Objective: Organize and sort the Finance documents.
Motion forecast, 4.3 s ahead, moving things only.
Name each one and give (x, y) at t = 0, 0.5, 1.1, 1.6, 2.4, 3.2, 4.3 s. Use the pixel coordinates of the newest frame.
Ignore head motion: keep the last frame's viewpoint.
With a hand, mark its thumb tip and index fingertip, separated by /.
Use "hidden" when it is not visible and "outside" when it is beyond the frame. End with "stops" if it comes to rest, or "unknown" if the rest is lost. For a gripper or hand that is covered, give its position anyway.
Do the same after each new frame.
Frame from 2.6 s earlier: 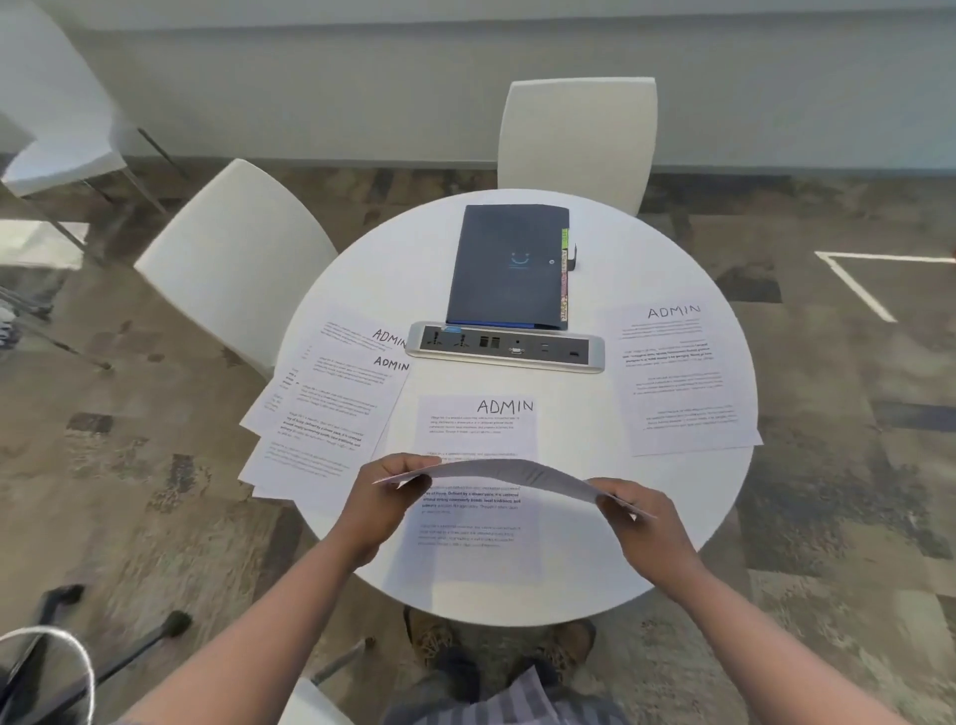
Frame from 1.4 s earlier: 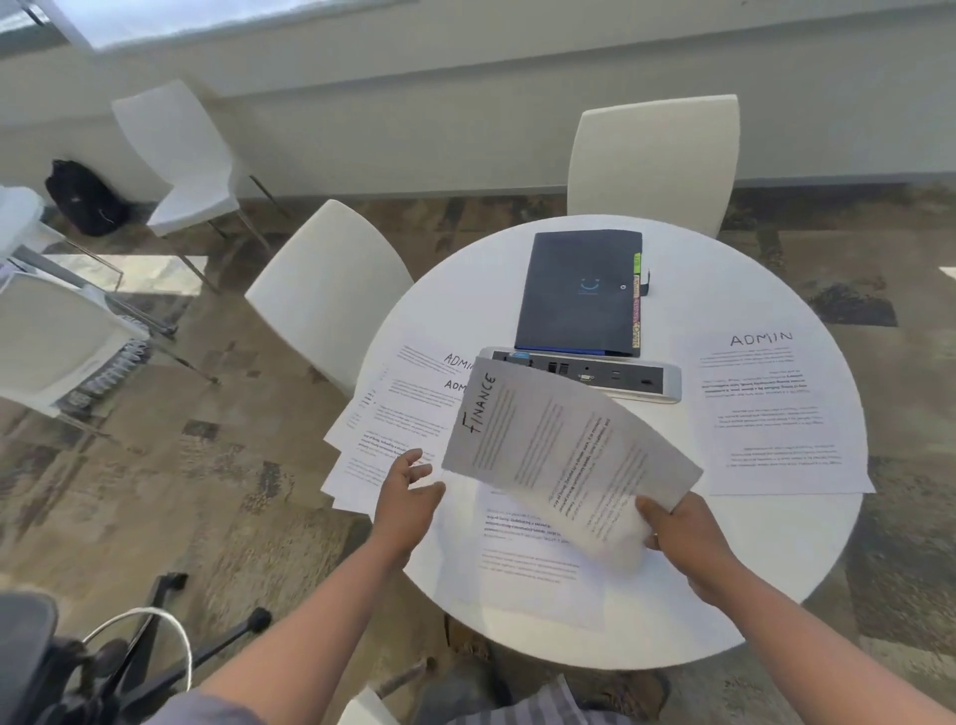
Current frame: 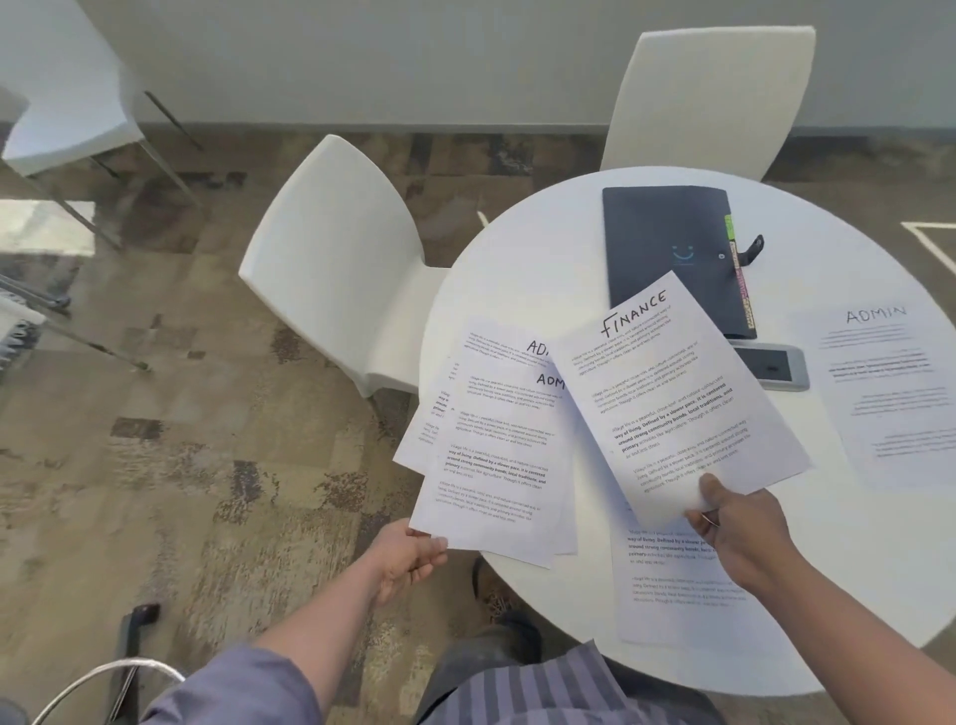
stack of Finance papers: (675, 396) (759, 403) (819, 445) (798, 488) (797, 502) (859, 431) (915, 489)
Finance sheet: (485, 516) (552, 508) (689, 623) (668, 587) (681, 623) outside (840, 568)
Admin sheet with bold heading: (500, 441) (543, 436) (693, 490) stops
left hand: (447, 553)/(439, 537) (493, 505)/(490, 499) outside/(626, 670) (633, 608)/(555, 624) (673, 698)/(639, 659) (891, 694)/(870, 570) (724, 552)/(687, 521)
right hand: (703, 478)/(702, 468) (801, 493)/(796, 474) (859, 535)/(862, 530) (856, 569)/(847, 553) (856, 582)/(846, 560) (890, 606)/(910, 588) (888, 607)/(867, 572)

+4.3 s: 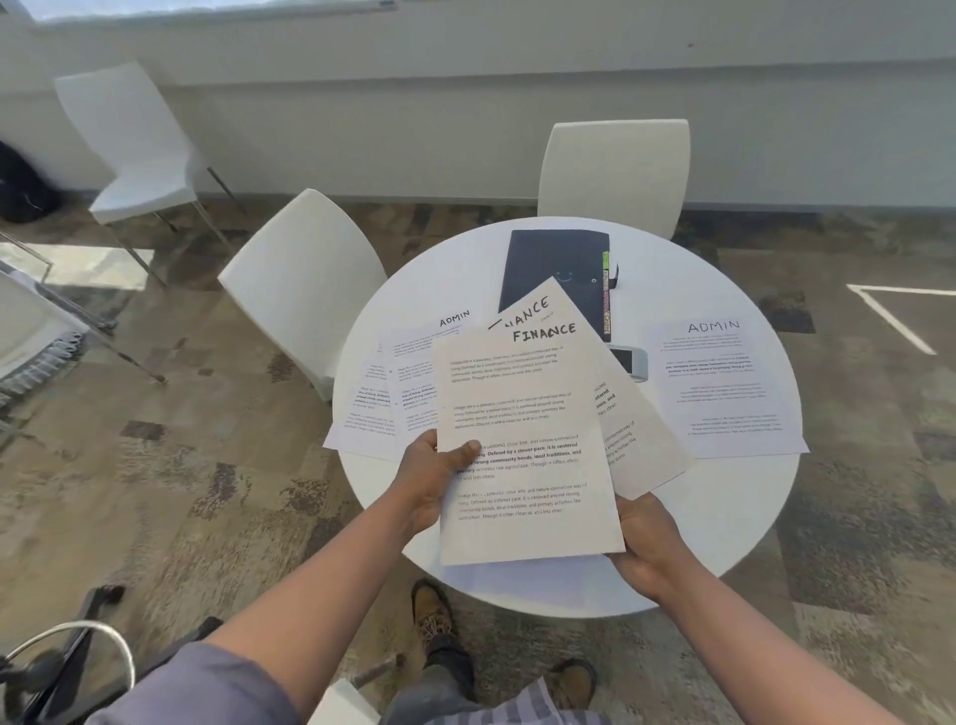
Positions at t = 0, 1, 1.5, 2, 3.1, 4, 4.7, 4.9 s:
stack of Finance papers: (605, 401) (522, 422) (535, 454) (532, 462) (536, 445) (530, 453) (555, 439) (553, 420)
left hand: (481, 450)/(472, 438) (468, 440)/(474, 425) (475, 446)/(468, 431) (452, 444)/(453, 445) (445, 454)/(442, 444) (470, 450)/(467, 430) (506, 426)/(502, 404) (499, 404)/(502, 383)
right hand: (581, 487)/(578, 466) (624, 442)/(594, 436) (599, 464)/(588, 452) (612, 459)/(597, 447) (629, 437)/(623, 437) (617, 430)/(594, 431) (613, 462)/(598, 433) (613, 448)/(597, 426)

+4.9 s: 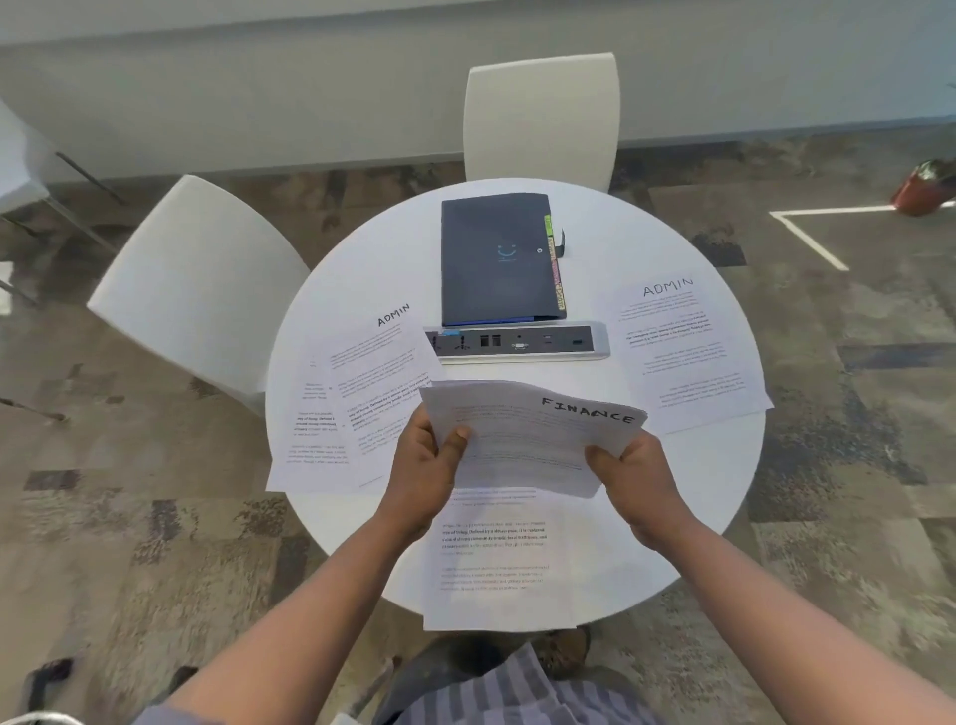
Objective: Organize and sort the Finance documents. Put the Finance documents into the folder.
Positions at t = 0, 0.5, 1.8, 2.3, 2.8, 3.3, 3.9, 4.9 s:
stack of Finance papers: (526, 438) (520, 433) (522, 401) (615, 373) (613, 417) (600, 429) (590, 360) (666, 227)
left hand: (462, 429)/(462, 405) (454, 437)/(467, 418) (454, 408)/(467, 390) (558, 412)/(552, 387) (518, 427)/(517, 403) (510, 467)/(527, 464) (482, 342)/(490, 353) (560, 282)/(517, 248)
right hand: (594, 457)/(574, 436) (574, 462)/(558, 433) (615, 445)/(605, 440) (689, 441)/(692, 415) (709, 415)/(699, 416) (677, 434)/(668, 432) (681, 354)/(684, 330) (684, 252)/(683, 239)

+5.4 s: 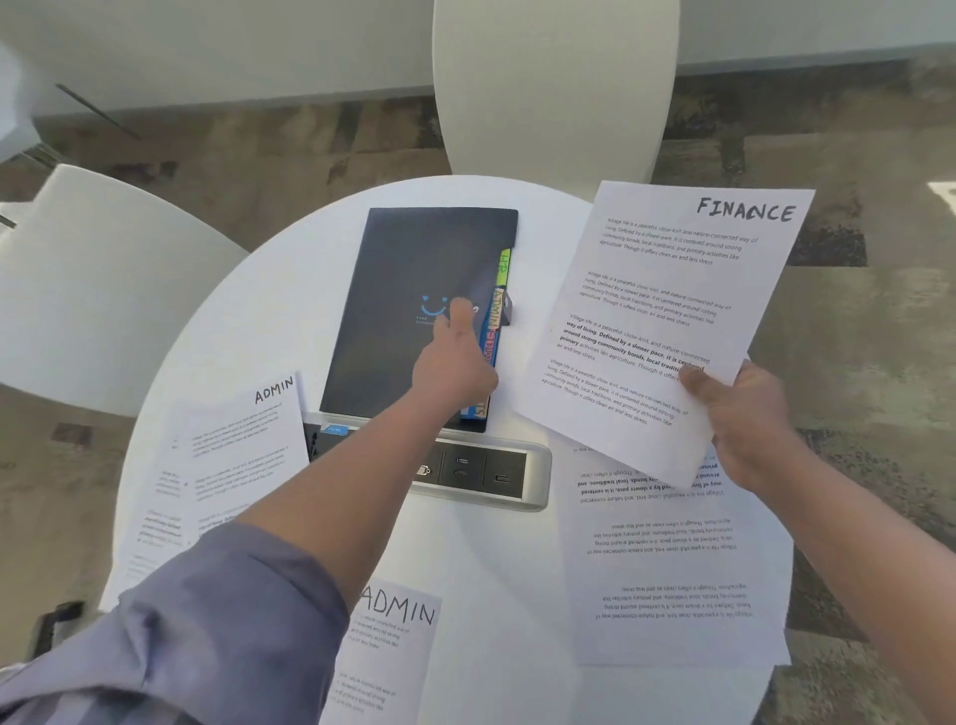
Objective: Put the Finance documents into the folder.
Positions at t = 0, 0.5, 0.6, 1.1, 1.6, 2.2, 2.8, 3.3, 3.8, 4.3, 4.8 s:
stack of Finance papers: (662, 326) (614, 348) (580, 362) (454, 576) (495, 676) outside outside (339, 710) (335, 673) (324, 668) (344, 694)
dark expanding file folder: (423, 311) (412, 297) (363, 296) (308, 551) (348, 653) (381, 650) (359, 654) (372, 643) (377, 634) (388, 620) (396, 597)
left hand: (474, 371)/(470, 329) (321, 332)/(337, 296) (272, 343)/(294, 283) (224, 676)/(228, 556) outside/(277, 669) outside/(299, 673) outside/(273, 696) outside/(254, 697) outside/(250, 691) outside/(263, 672) outside/(309, 680)
right hand: (682, 370)/(682, 353) (652, 387)/(647, 369) (633, 400)/(627, 382) (514, 634)/(485, 630) outside/(519, 716) unknown

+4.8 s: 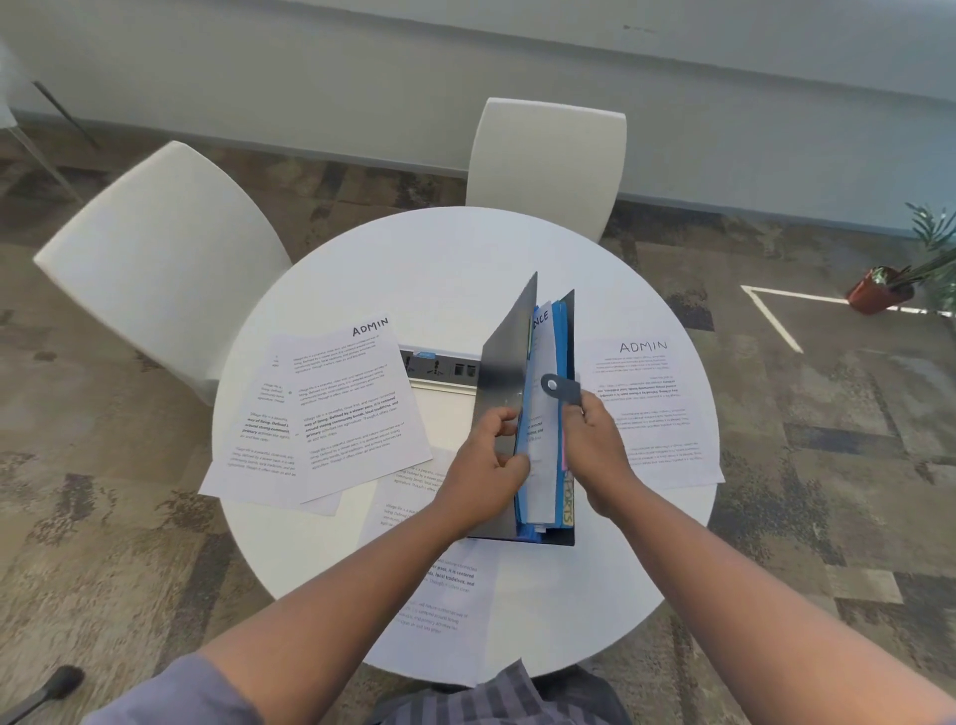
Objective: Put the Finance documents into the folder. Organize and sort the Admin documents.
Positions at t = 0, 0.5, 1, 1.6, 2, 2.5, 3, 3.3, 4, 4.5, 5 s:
dark expanding file folder: (523, 419) (540, 422) (537, 345) (500, 302) (499, 284) (490, 281) stops
Admin sheet with large heading: (430, 576) (430, 576) (430, 576) (430, 576) (430, 576) (430, 576) (430, 557) (439, 571) (464, 583) (474, 591) (416, 523)
left hand: (530, 447)/(523, 410) (520, 452)/(495, 415) (458, 406)/(462, 397) (448, 341)/(448, 334) (444, 348)/(449, 321) (358, 441)/(356, 428) (369, 527)/(349, 502) (365, 559)/(349, 530) (412, 623)/(389, 628) (441, 614)/(429, 607) (351, 548)/(365, 538)
right hand: (566, 397)/(556, 390) (582, 416)/(569, 386) (596, 349)/(591, 334) (557, 356)/(552, 335) (552, 362)/(549, 342) (508, 435)/(498, 416) (487, 526)/(496, 488) (463, 578)/(490, 511) (494, 602)/(517, 530) (503, 612)/(522, 538) (461, 546)/(499, 519)

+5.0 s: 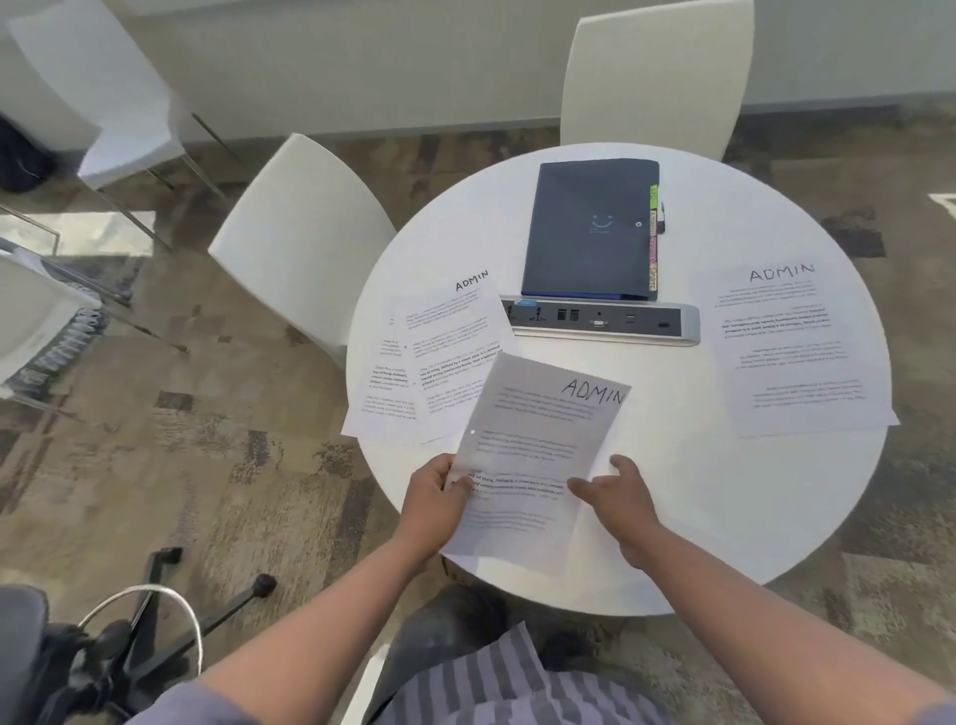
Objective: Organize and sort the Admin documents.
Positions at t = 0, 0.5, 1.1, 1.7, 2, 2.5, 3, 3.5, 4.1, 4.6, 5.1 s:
Admin sheet with large heading: (526, 460) (461, 397) (471, 378) (452, 399) (509, 399) (598, 387) (582, 361) (564, 377) (607, 369) (647, 385) (638, 389)
Admin sheet with bold heading: (453, 347) (453, 347) (427, 306) (425, 311) (495, 296) (621, 260) (637, 203) (590, 230) (625, 296) hidden hidden
Admin sheet with small heading: (382, 381) (382, 381) (381, 357) (376, 376) (401, 357) (425, 301) (487, 362) (663, 467) hidden hidden hidden
left hand: (466, 476)/(479, 467) (402, 416)/(406, 404) (373, 393)/(369, 366) (357, 413)/(359, 397) (352, 376)/(360, 380) (344, 325)/(357, 322) (482, 392)/(486, 387) (505, 384)/(507, 372) (543, 371)/(548, 352) (598, 387)/(603, 370) (601, 395)/(610, 385)
right hand: (571, 481)/(610, 459) (495, 383)/(492, 382) (496, 367)/(495, 361) (469, 389)/(475, 380) (529, 392)/(527, 393) (640, 404)/(636, 394) (646, 384)/(654, 378) (626, 400)/(633, 396) (685, 392)/(674, 376) (733, 391)/(716, 367) (794, 397)/(775, 371)

